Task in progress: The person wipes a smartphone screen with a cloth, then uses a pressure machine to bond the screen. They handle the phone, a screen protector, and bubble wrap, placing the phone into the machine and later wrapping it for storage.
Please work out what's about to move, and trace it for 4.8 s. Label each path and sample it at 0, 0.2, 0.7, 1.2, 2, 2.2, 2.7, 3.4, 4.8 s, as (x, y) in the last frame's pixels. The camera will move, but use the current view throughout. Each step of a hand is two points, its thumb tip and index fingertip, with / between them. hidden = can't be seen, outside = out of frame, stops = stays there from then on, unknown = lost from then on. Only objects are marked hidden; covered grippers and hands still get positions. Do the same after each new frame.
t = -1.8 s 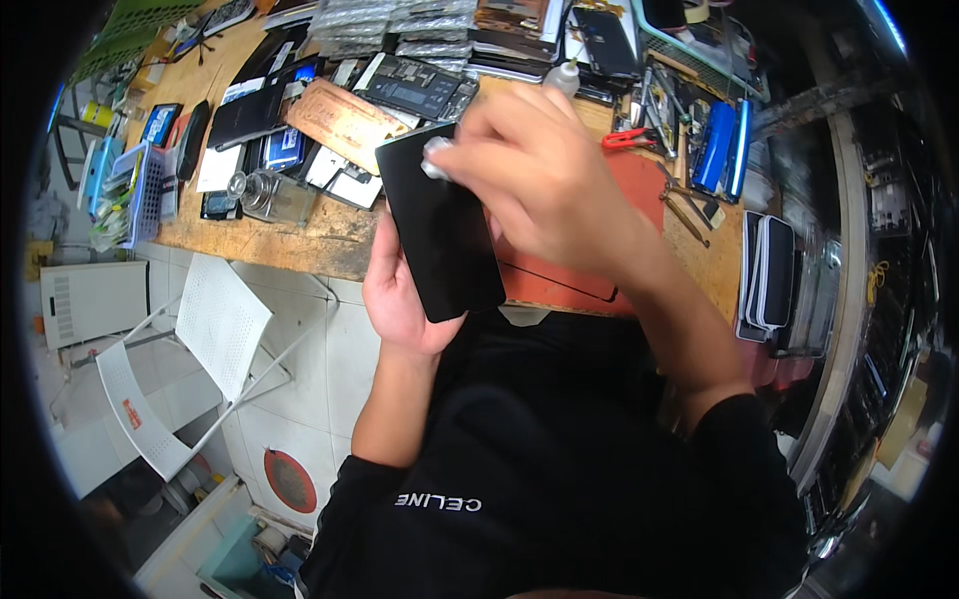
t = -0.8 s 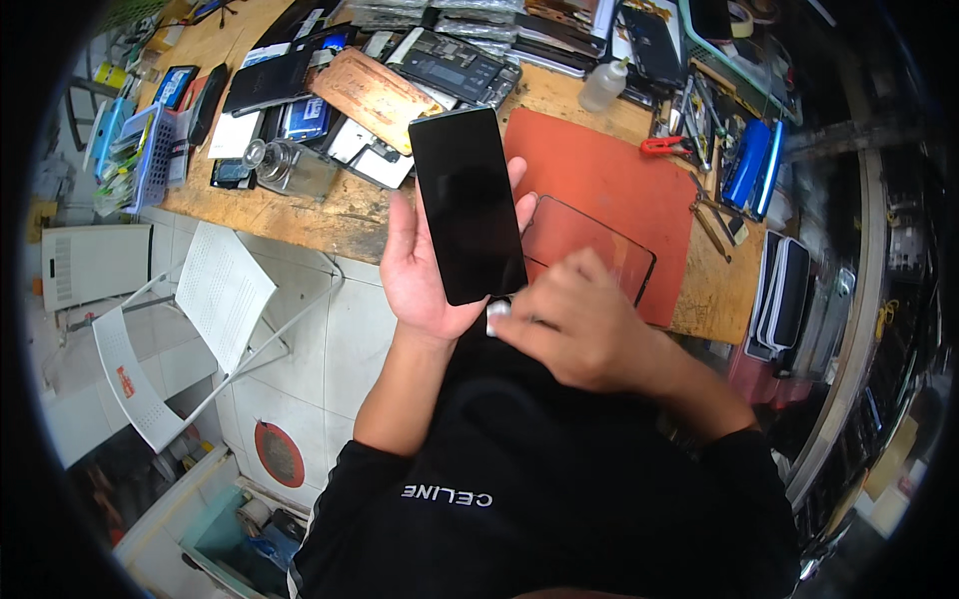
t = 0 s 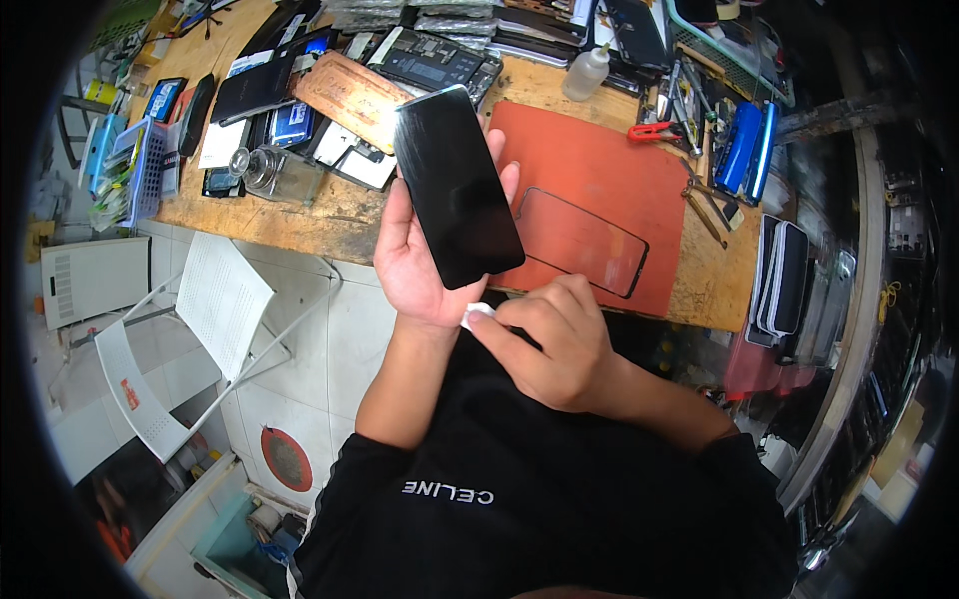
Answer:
black phone display panel: (458, 187) (448, 191) (444, 177) (431, 182) (437, 185) (416, 179) (402, 180) (507, 222) (500, 229)
small white cleaning cloth: (477, 314) (457, 286) (508, 281) (473, 327) (505, 288) (502, 291) (476, 344) (540, 124) (479, 172)
left hand: (394, 176)/(439, 117) (388, 186)/(416, 131) (373, 178)/(423, 112) (382, 215)/(320, 148) (369, 191)/(376, 129) (367, 204)/(318, 154) (344, 201)/(308, 150) (437, 210)/(490, 150) (437, 212)/(476, 155)
right hand: (496, 335)/(487, 316) (480, 311)/(471, 289) (522, 283)/(508, 266) (479, 321)/(464, 326) (502, 300)/(496, 277) (500, 295)/(489, 258) (481, 346)/(458, 328) (559, 132)/(550, 113) (510, 206)/(508, 198)

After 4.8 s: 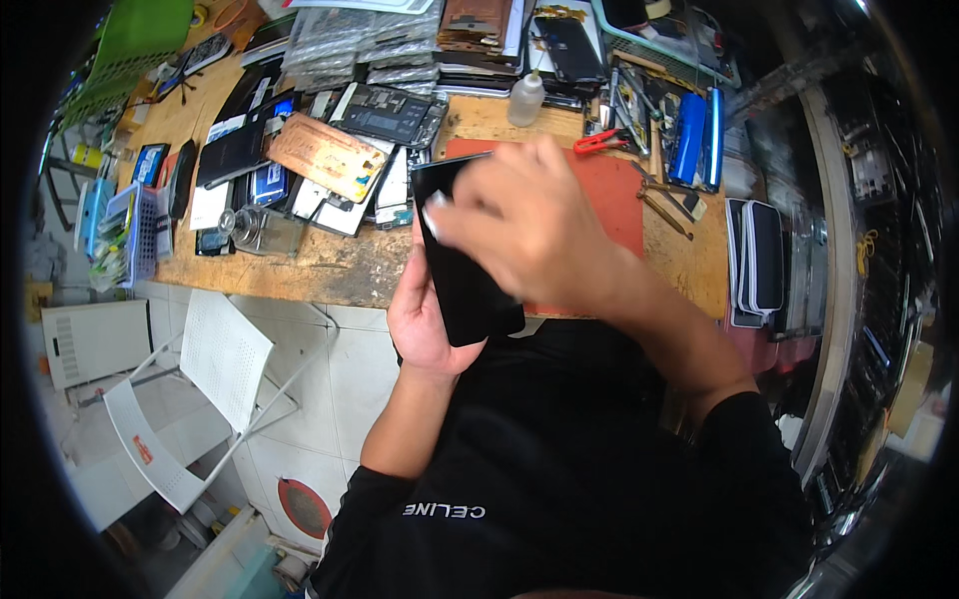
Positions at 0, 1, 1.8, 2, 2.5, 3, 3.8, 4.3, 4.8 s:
black phone display panel: (465, 258) (427, 219) (396, 225) (408, 217) (457, 234) (464, 250) (462, 246) (458, 256) (452, 273)
small white cleaning cloth: (435, 208) (462, 360) (520, 236) (429, 304) (467, 199) (489, 150) (440, 154) (418, 183) (406, 219)
left hand: (406, 250)/(433, 193) (334, 238)/(381, 162) (333, 238)/(352, 170) (353, 228)/(379, 163) (395, 235)/(446, 170) (406, 247)/(441, 190) (403, 236)/(437, 186) (399, 245)/(431, 190) (381, 248)/(429, 194)
right hand: (467, 235)/(463, 228) (469, 352)/(465, 336) (512, 255)/(510, 239) (451, 319)/(434, 307) (495, 218)/(490, 208) (518, 165)/(503, 153) (477, 169)/(457, 155) (449, 205)/(432, 188) (438, 241)/(421, 221)

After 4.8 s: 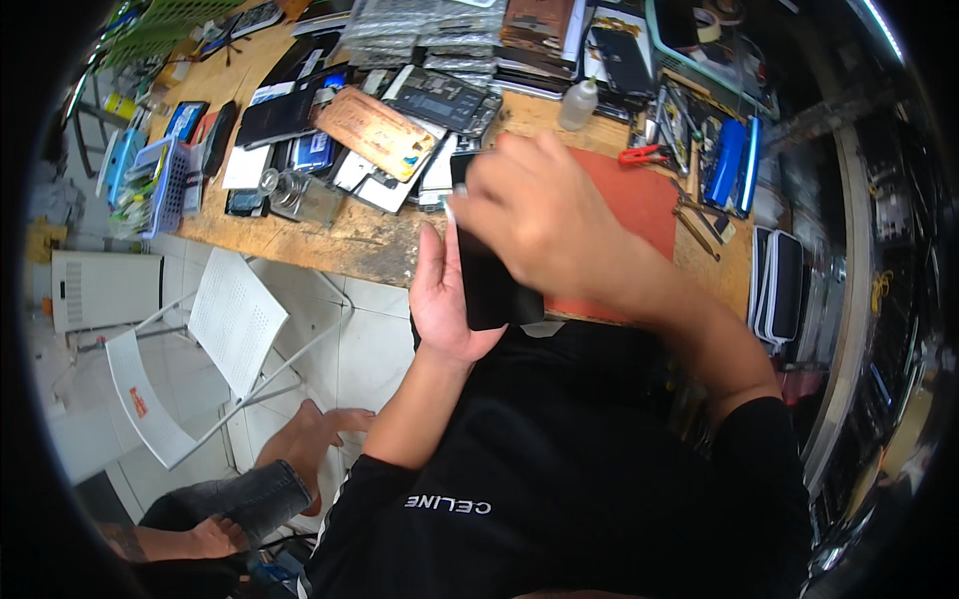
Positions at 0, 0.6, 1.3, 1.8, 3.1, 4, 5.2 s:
black phone display panel: (489, 262) (463, 228) (439, 212) (439, 204) (589, 292) (562, 222) (572, 392)
small white cleaning cloth: (454, 202) (449, 338) (449, 246) (477, 240) (629, 358) hidden hidden
left hand: (421, 229)/(476, 182) (369, 233)/(441, 171) (373, 207)/(421, 155) (384, 202)/(431, 150) (531, 273)/(599, 226) (509, 202)/(558, 166) (555, 410)/(595, 350)
right hand: (482, 228)/(469, 206) (466, 350)/(465, 336) (485, 275)/(471, 252) (498, 268)/(487, 255) (635, 372)/(641, 368) (816, 264)/(796, 172) (728, 326)/(726, 270)

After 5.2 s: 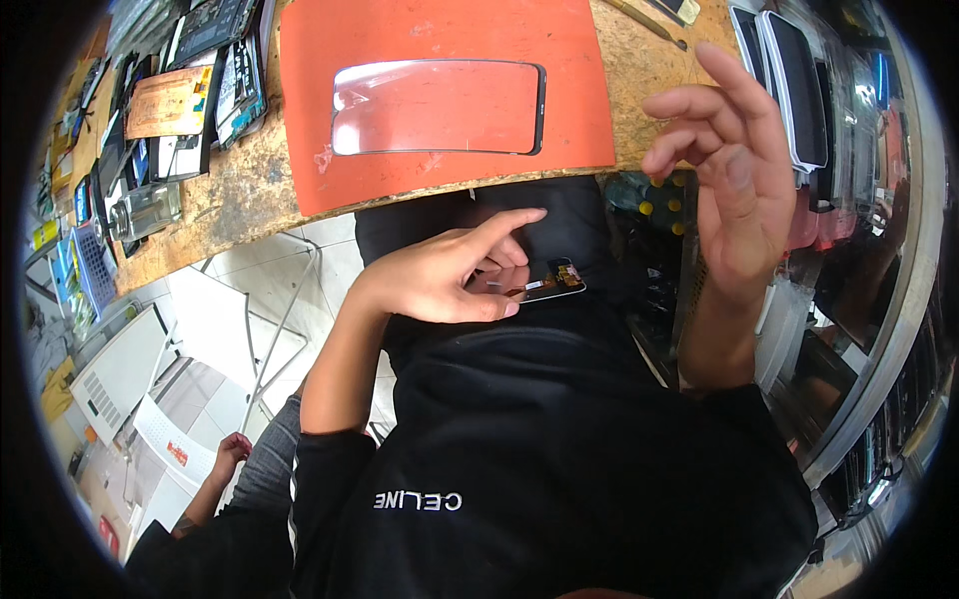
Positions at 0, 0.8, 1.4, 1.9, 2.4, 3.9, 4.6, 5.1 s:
black phone display panel: (524, 283) (497, 285) stops
clear glass panel with black border: (437, 108) (421, 116) (423, 101) (364, 184) (421, 185) (205, 137) (435, 108) (427, 117)
left hand: (509, 312)/(542, 217) (200, 226)/(216, 215) (329, 210)/(294, 181) (261, 224)/(366, 101) (342, 270)/(427, 107) (132, 147)/(182, 42) (366, 165)/(320, 80) (231, 242)/(262, 136)
right hand: (731, 148)/(700, 53) (506, 198)/(486, 51) (495, 195)/(492, 71) (465, 72)/(472, 51) (498, 67)/(495, 50) (424, 397)/(425, 390) unknown

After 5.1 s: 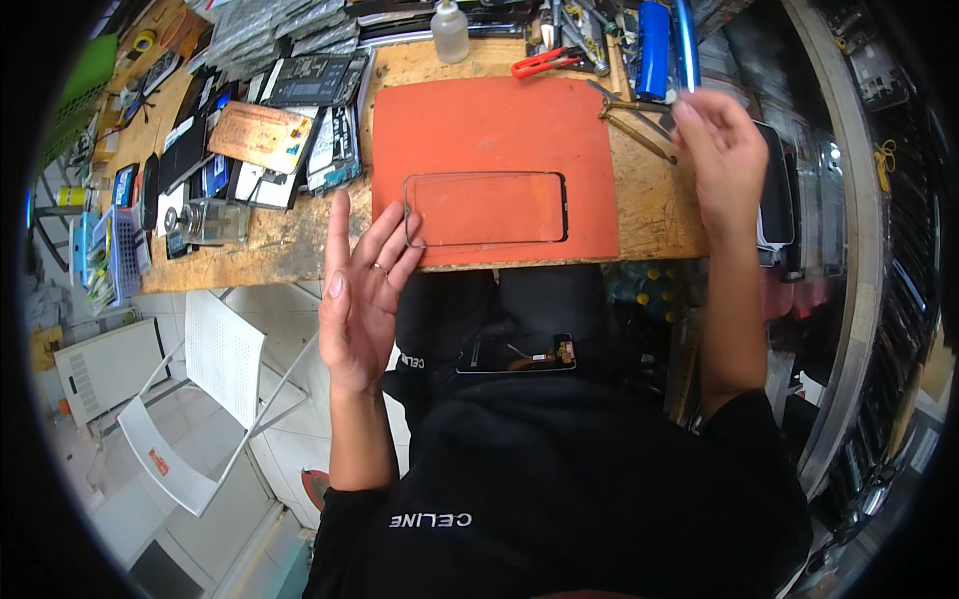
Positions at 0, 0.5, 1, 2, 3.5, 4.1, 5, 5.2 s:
black phone display panel: (515, 352) (517, 355) (528, 342) (642, 177) (633, 176) (641, 169) (652, 163) (654, 164)
left hand: (328, 269)/(348, 193) (289, 311)/(293, 298) (301, 323)/(302, 307) (627, 322)/(644, 295) (637, 509)/(657, 493) (595, 317)/(601, 298) (610, 452)/(633, 436) (599, 350)/(611, 334)
right hand: (681, 102)/(678, 92) (550, 367)/(535, 327) (574, 375)/(534, 320) (696, 213)/(630, 179) (693, 202)/(615, 175) (701, 200)/(638, 166) stops

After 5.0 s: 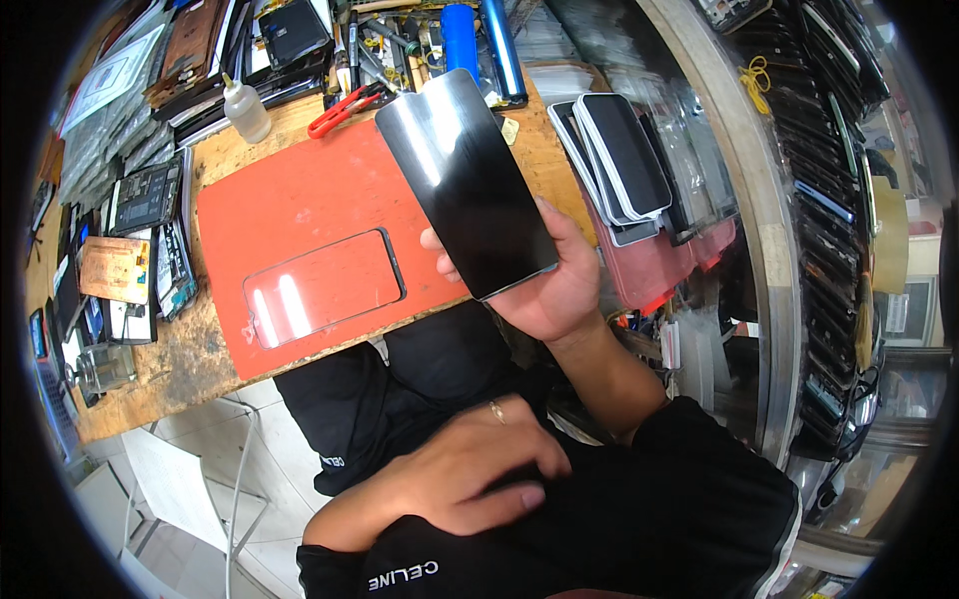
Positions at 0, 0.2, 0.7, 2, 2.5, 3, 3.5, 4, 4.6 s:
left hand: (533, 494)/(549, 472) (482, 396)/(483, 380) (508, 379)/(513, 356) (514, 439)/(515, 418) (440, 312)/(444, 286) (492, 397)/(505, 378) (433, 312)/(442, 296) (532, 399)/(553, 379) (499, 388)/(500, 357)
right hand: (545, 196)/(457, 191) (547, 196)/(461, 189) (535, 202)/(443, 198) (552, 193)/(453, 190) (561, 208)/(470, 184) (563, 200)/(464, 195) (558, 212)/(466, 195) (545, 220)/(461, 219) (567, 216)/(473, 205)

